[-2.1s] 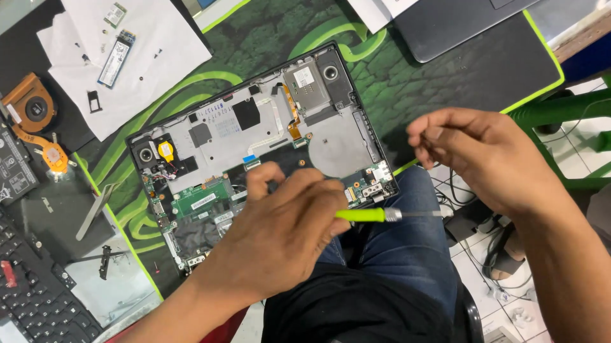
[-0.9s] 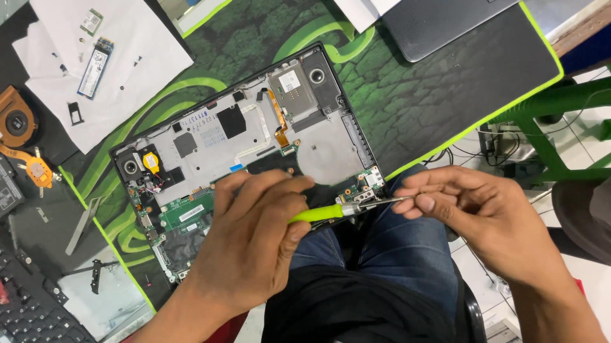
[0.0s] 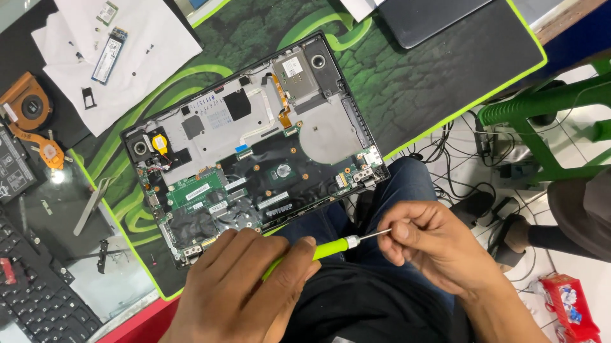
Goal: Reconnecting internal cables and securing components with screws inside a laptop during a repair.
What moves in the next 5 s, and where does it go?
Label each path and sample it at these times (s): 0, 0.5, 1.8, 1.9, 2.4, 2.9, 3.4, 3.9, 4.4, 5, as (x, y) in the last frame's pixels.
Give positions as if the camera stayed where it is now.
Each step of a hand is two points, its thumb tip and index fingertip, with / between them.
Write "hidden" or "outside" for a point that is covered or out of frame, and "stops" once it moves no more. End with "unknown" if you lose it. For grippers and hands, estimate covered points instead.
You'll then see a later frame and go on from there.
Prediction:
left hand: (315, 260)/(310, 246) (299, 259)/(317, 250) (323, 160)/(322, 181) (310, 166)/(327, 179) (341, 168)/(344, 175) (380, 160)/(372, 199) (354, 176)/(357, 204) (368, 158)/(363, 178) (335, 163)/(351, 194) (334, 176)/(347, 200)
right hand: (393, 227)/(384, 233) (370, 239)/(366, 237) (408, 184)/(373, 162) (405, 183)/(372, 162) (415, 191)/(377, 172) (414, 203)/(417, 212) (415, 206)/(408, 209) (422, 203)/(392, 190) (419, 201)/(403, 197) (415, 202)/(394, 191)

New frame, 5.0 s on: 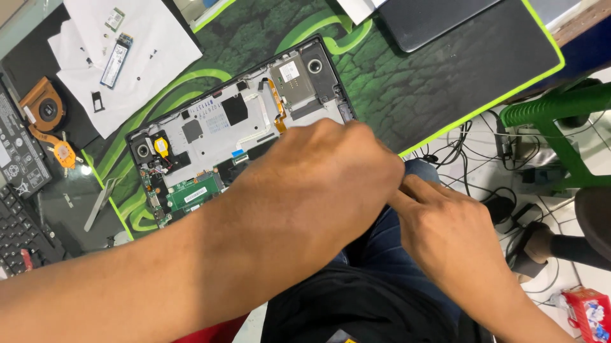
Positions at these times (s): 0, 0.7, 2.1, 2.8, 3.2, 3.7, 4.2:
left hand: (328, 184)/(339, 209) (309, 182)/(347, 188) (328, 224)/(321, 217) (334, 215)/(344, 225) (307, 200)/(332, 194) (344, 181)/(353, 194) (387, 203)/(392, 212)
right hand: (417, 211)/(396, 198) (427, 209)/(434, 210) (422, 194)/(414, 184) (431, 175)/(420, 171) (450, 213)/(401, 145) (454, 224)/(381, 163) (397, 192)/(407, 204)

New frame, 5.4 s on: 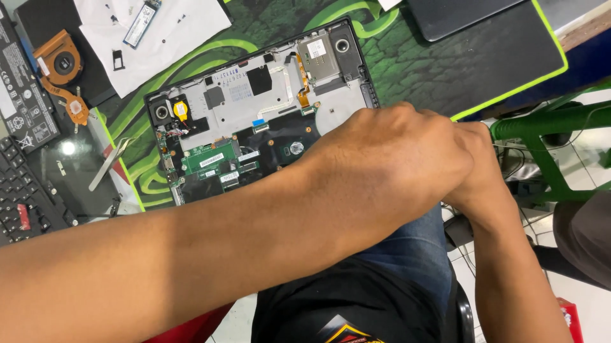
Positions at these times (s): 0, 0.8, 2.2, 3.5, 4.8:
left hand: (428, 158)/(422, 171) (376, 146)/(380, 140) (409, 145)/(412, 140) (404, 158)/(408, 175) (373, 176)/(395, 173)
right hand: (411, 148)/(432, 155) (404, 122)/(412, 125) (427, 152)/(429, 155) (410, 140)/(434, 152) (408, 142)/(431, 154)

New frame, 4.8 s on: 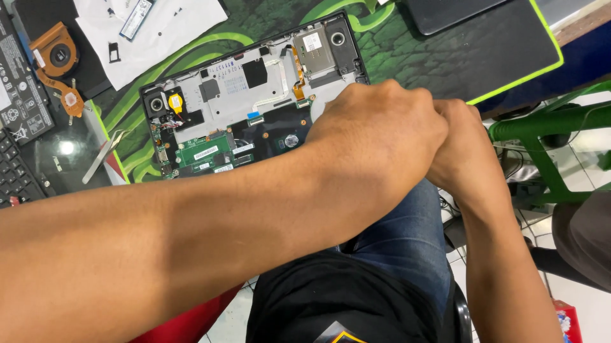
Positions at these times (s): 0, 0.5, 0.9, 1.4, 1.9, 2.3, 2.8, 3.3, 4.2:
left hand: (370, 166)/(393, 163) (387, 142)/(399, 154) (387, 149)/(397, 168) (418, 164)/(413, 159) (385, 159)/(389, 156) (380, 169)/(387, 157) (372, 164)/(375, 154) (382, 151)/(382, 160) (383, 170)/(387, 171)
right hand: (407, 133)/(430, 145) (403, 135)/(425, 146) (405, 135)/(426, 147) (407, 136)/(428, 148) (418, 135)/(438, 150) (421, 145)/(417, 148) (400, 140)/(387, 141) (411, 144)/(421, 144) (403, 140)/(390, 135)

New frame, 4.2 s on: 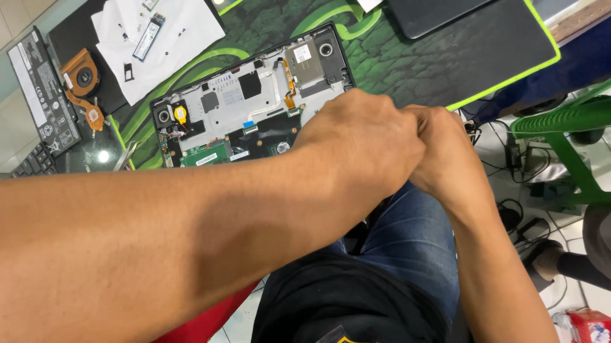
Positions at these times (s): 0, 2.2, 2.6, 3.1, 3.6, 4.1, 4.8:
lime green screwdriver: hidden outside (127, 11) (129, 17) (126, 20) (225, 121) (141, 170)
left hand: (365, 174)/(372, 174) (57, 1)/outside (84, 9)/(98, 1) (81, 13)/(99, 14) (124, 24)/(120, 19) (224, 128)/(227, 114) (139, 173)/(142, 165)
right hand: (387, 144)/(376, 139) (370, 140)/(376, 126) (370, 142)/(378, 127) (370, 143)/(377, 129) (350, 139)/(354, 118) (299, 128)/(296, 121) (188, 26)/(189, 23)

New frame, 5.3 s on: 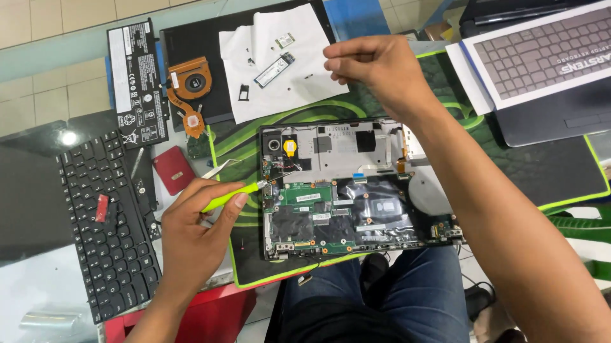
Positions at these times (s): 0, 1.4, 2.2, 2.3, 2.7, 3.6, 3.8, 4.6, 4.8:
lime green screwdriver: (243, 192) (535, 231) (478, 195) (485, 201) hidden hidden hidden hidden hidden
left hand: (243, 197)/(246, 188) (530, 231)/(524, 227) (485, 201)/(470, 198) (489, 207)/(464, 209) (464, 207)/(468, 218) (490, 231)/(516, 247) (450, 221)/(478, 247) (474, 234)/(484, 237) (465, 227)/(472, 229)
right hand: (329, 67)/(328, 57) (507, 222)/(505, 220) (493, 205)/(497, 202) (499, 209)/(498, 207) (472, 243)/(460, 235) (456, 272)/(454, 281) (447, 271)/(445, 276) (448, 274)/(449, 283) (450, 270)/(440, 262)

